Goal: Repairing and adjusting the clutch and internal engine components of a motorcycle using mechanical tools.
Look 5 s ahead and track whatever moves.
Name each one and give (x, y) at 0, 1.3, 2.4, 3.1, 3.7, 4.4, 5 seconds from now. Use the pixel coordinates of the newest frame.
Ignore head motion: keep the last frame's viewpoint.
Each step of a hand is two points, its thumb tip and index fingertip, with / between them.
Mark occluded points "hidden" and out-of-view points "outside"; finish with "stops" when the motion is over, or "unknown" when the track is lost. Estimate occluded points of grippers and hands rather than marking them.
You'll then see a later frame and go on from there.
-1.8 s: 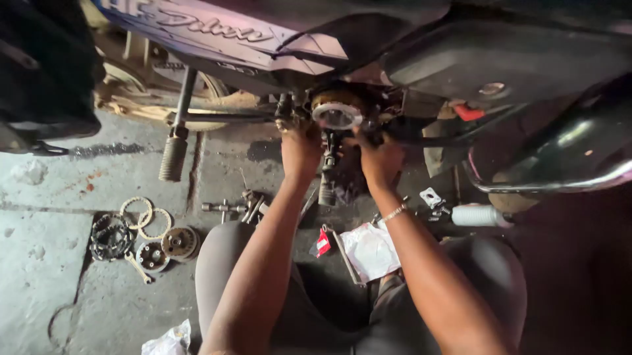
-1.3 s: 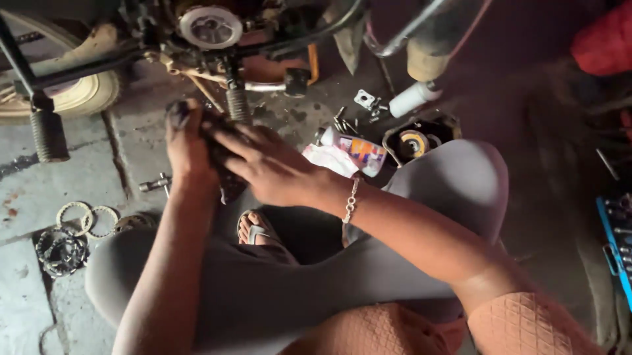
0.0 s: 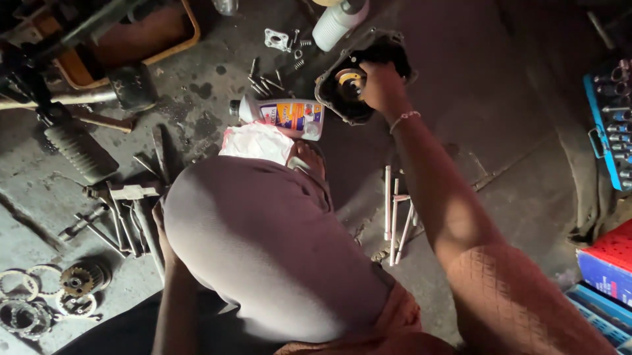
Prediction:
dark dotted cloth rag: hidden hidden hidden hidden hidden (177, 219) (18, 271)
round brass-coloured rotor cover: (352, 84) (363, 169) (366, 165) (366, 165) (366, 165) hidden hidden
thin metal washer: hidden hidden hidden hidden hidden (356, 69) (253, 101)
left hand: (180, 209)/(168, 198) (176, 235)/(188, 223) (201, 270)/(203, 256) (193, 221)/(188, 209) (205, 207)/(196, 194) (121, 212)/(152, 198) (5, 269)/outside
right hand: (354, 82)/(358, 62) (373, 170)/(372, 156) (369, 61)/(372, 62) (361, 72)/(369, 66) (361, 67)/(371, 65) (364, 65)/(361, 63) (16, 259)/outside

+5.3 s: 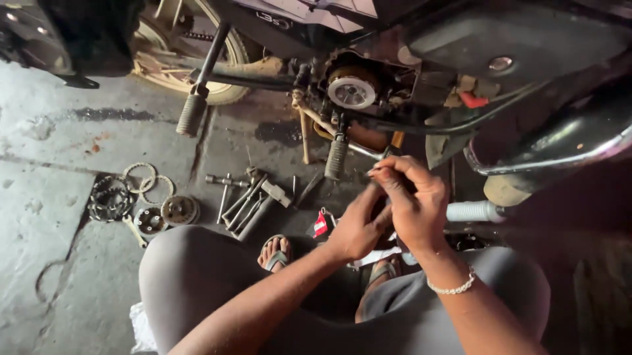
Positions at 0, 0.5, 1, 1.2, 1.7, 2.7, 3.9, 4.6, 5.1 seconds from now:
dark dotted cloth rag: (380, 212) (348, 191) (348, 197) (339, 194) (344, 193) (373, 178) (362, 188) (348, 187) (361, 196)
thin metal washer: (427, 196) (370, 160) (356, 160) (342, 157) (327, 153) (337, 159) (342, 160) (351, 177) (348, 162)
left hand: (395, 205)/(391, 189) (360, 169)/(358, 158) (347, 162)/(353, 166) (333, 156)/(337, 161) (320, 150)/(324, 158) (333, 161)/(329, 156) (335, 161)/(341, 168) (341, 180)/(339, 176) (344, 171)/(343, 180)
right hand: (381, 170)/(379, 167) (381, 164)/(380, 159) (368, 176)/(368, 162) (355, 196)/(360, 184) (378, 206)/(376, 202) (421, 162)/(411, 166) (383, 171)/(370, 173) (367, 182)/(361, 177) (396, 168)/(376, 165)

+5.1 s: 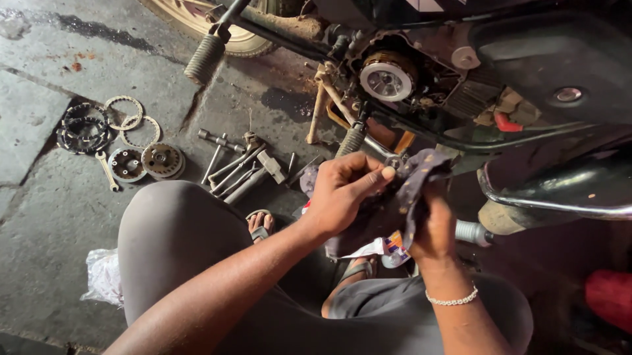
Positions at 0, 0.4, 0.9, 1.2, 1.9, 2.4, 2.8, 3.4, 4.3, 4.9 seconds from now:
dark dotted cloth rag: (393, 202) (388, 191) (388, 193) (364, 205) (370, 160) (371, 153) (379, 156) (368, 166) (365, 164) (362, 163)
thin metal washer: (394, 164) hidden hidden hidden (390, 98) (402, 83) (403, 79) hidden hidden hidden
left hand: (388, 173)/(382, 181) (385, 191)/(385, 181) (386, 179)/(385, 169) (376, 180)/(379, 169) (379, 127)/(391, 104) (387, 126)/(391, 114) (391, 124)/(395, 111) (398, 94)/(389, 91) (400, 95)/(391, 92) (371, 112)/(357, 104)
right hand: (433, 179)/(411, 171) (404, 182)/(400, 176) (401, 188)/(394, 181) (373, 202)/(367, 192) (395, 139)/(403, 94) (386, 125)/(414, 86) (394, 131)/(414, 87) (396, 154)/(394, 141) (402, 158)/(397, 148) (423, 127)/(426, 105)

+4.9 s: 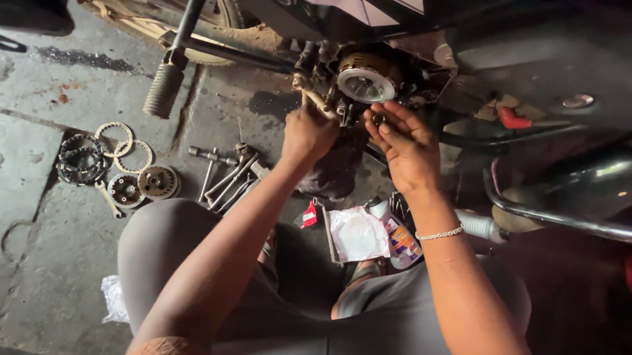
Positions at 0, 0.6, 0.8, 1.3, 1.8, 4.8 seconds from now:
dark dotted cloth rag: (332, 168) (307, 189) (304, 187) (276, 218) (264, 197) (299, 233)
small clutch lock nut: (378, 119) (375, 116) (375, 117) (374, 125) (390, 122) (381, 106)
left hand: (334, 114)/(320, 105) (324, 160)/(319, 147) (333, 157)/(317, 157) (330, 192)/(313, 189) (322, 207)/(309, 203) (354, 228)/(351, 225)
right hand: (384, 128)/(386, 104) (376, 128)/(385, 102) (375, 130)/(385, 104) (383, 131)/(384, 117) (394, 133)/(396, 126) (393, 110)/(391, 104)

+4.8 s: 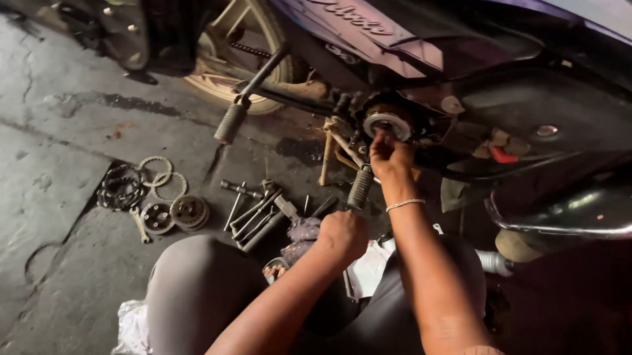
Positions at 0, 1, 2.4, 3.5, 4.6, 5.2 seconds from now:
dark dotted cloth rag: (304, 239) (301, 242) (300, 240) (298, 239) (305, 206) (335, 165)
small clutch lock nut: (383, 130) (383, 137) (368, 150) (386, 134) (383, 138) (379, 138)
left hand: (358, 234)/(356, 233) (352, 240)/(348, 238) (352, 236)/(348, 236) (348, 236)/(345, 236) (351, 185)/(356, 168) (365, 152)/(377, 125)
right hand: (395, 134)/(392, 129) (385, 143)/(386, 137) (373, 140)/(374, 133) (374, 141)/(384, 131) (387, 134)/(385, 135) (383, 141)/(380, 146)

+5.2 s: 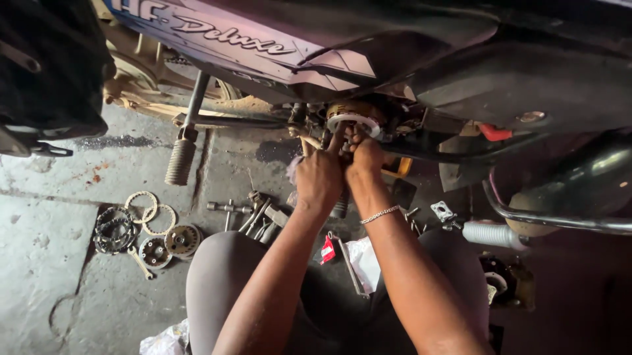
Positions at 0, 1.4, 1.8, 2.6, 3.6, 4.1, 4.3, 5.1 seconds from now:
dark dotted cloth rag: (301, 177) (370, 225) (411, 286) hidden (393, 244) (429, 196) (486, 177) (421, 230)
flat steel chisel: (313, 216) (313, 216) (313, 216) (318, 220) (323, 217) (389, 301) (401, 294) (348, 260)
left hand: (332, 155)/(340, 120) (377, 179)/(370, 170) (408, 261)/(417, 260) (314, 231)/(309, 229) (323, 243)/(314, 238) (372, 301)/(360, 295) (376, 316)/(371, 303) (348, 271)/(377, 267)
right hand: (360, 127)/(357, 134) (368, 206)/(366, 196) (407, 255)/(416, 224) unknown

